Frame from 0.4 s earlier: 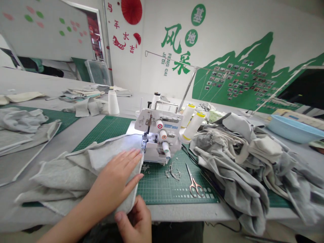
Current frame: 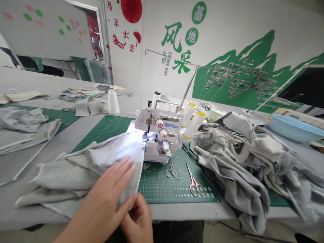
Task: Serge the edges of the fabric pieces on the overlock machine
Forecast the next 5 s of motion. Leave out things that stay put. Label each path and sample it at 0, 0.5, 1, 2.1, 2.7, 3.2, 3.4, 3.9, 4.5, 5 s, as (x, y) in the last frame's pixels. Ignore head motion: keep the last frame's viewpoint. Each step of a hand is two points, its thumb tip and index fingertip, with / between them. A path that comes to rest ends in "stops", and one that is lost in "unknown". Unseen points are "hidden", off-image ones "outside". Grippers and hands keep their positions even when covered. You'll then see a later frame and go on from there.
left hand: (135, 193)/(138, 167) (136, 182)/(139, 160) (137, 174)/(140, 155) (142, 161)/(141, 144) (133, 190)/(137, 167) (134, 181)/(138, 159) (134, 178)/(138, 157) (135, 170)/(139, 153) (139, 164)/(139, 148) (138, 159)/(139, 146)
right hand: (118, 207)/(121, 209) (114, 204)/(117, 206) (113, 212)/(115, 201) (118, 213)/(123, 208) (120, 201)/(125, 204) (120, 206)/(117, 194) (115, 216)/(113, 199) (112, 217)/(113, 197) (117, 211)/(114, 201) (122, 203)/(117, 193)

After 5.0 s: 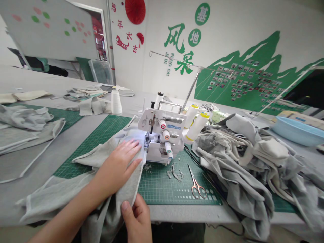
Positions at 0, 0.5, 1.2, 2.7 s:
light gray fabric piece: (99, 162) (102, 164) (102, 164) (115, 168)
left hand: (141, 160)/(142, 147) (133, 189)/(139, 164) (139, 178)/(143, 158) (108, 177)/(109, 161)
right hand: (124, 202)/(119, 192) (131, 200)/(123, 194) (129, 200)/(122, 194) (125, 203)/(115, 207)

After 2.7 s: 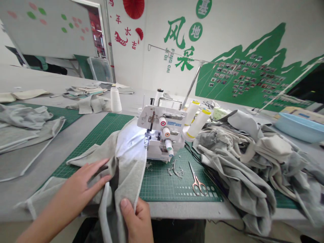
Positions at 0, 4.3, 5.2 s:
light gray fabric piece: (115, 165) (98, 159) (98, 160)
left hand: (108, 175)/(109, 159) (139, 181)/(141, 158) (141, 177)/(143, 155)

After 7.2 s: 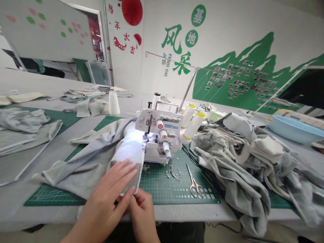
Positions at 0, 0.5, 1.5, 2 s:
left hand: (131, 186)/(138, 170) (132, 188)/(141, 171) (134, 176)/(144, 160) (134, 173)/(143, 159)
right hand: (125, 190)/(118, 205) (123, 187)/(119, 198) (131, 179)/(125, 192) (131, 175)/(127, 188)

